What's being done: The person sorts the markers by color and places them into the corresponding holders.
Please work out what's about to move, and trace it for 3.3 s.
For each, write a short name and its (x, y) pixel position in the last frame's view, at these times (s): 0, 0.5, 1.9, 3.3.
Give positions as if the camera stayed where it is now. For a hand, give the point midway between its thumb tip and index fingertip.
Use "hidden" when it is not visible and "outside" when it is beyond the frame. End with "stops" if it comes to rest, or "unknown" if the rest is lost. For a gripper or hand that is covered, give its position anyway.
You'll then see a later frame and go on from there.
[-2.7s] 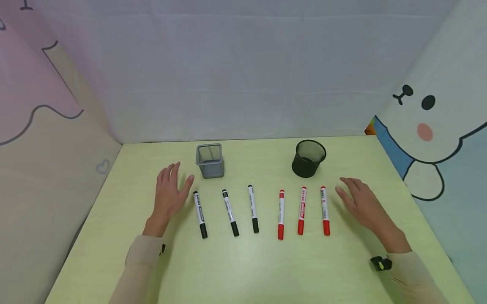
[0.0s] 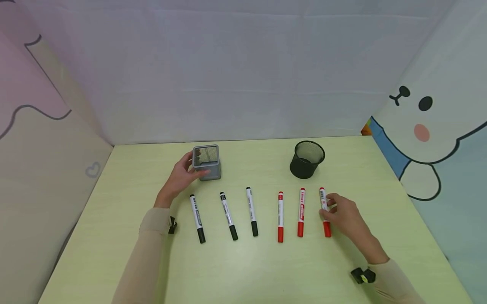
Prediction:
red-capped white marker: (325, 212) (326, 210) (311, 195) (285, 172)
right hand: (322, 206) (323, 204) (310, 187) (286, 167)

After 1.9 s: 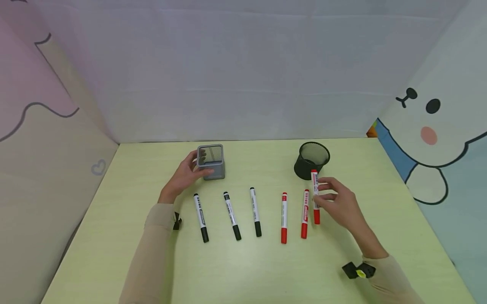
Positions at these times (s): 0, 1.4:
red-capped white marker: (316, 197) (289, 173)
right hand: (315, 188) (290, 168)

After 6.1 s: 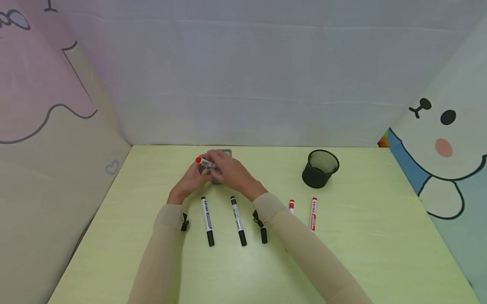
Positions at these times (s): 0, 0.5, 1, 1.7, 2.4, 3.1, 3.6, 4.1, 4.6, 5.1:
right hand: (206, 164) (208, 168) (214, 165) (227, 167) (243, 174) (262, 184) (275, 192) (285, 200) (288, 208) (286, 214)

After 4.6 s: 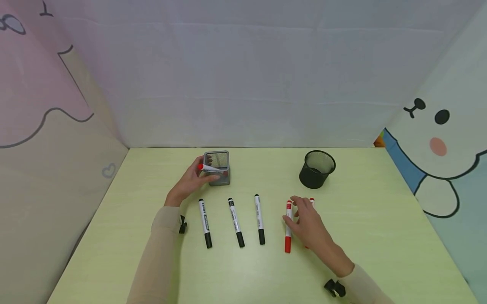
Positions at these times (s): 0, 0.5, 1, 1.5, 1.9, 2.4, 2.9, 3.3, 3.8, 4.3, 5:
red-capped white marker: (288, 226) (285, 226) (288, 225) (289, 222) (287, 217) (284, 208) (281, 198) (275, 191) (268, 182) (262, 171) (253, 160)
right hand: (286, 209) (284, 215) (285, 216) (286, 212) (285, 207) (283, 198) (281, 189) (276, 182) (270, 174) (263, 164) (255, 153)

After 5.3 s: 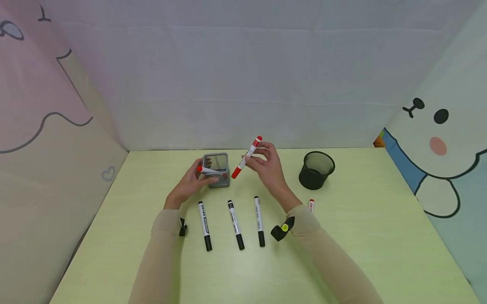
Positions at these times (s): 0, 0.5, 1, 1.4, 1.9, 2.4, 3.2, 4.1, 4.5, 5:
red-capped white marker: (247, 157) (240, 149) (233, 148) (225, 152) (219, 157) (211, 164) stops
right hand: (249, 151) (243, 144) (234, 144) (225, 149) (216, 153) (206, 160) (206, 165) (213, 170) (221, 173) (233, 175)

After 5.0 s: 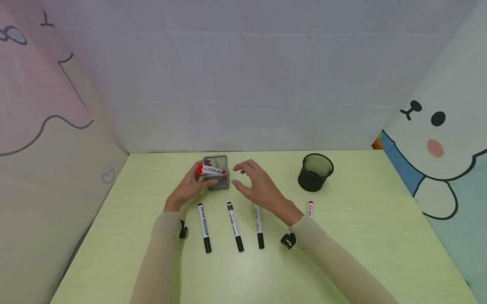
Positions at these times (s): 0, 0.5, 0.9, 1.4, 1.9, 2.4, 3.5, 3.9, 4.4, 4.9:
right hand: (232, 177) (246, 187) (258, 192) (272, 200) (286, 205) (299, 210) (306, 216) (307, 215) (308, 213) (306, 207)

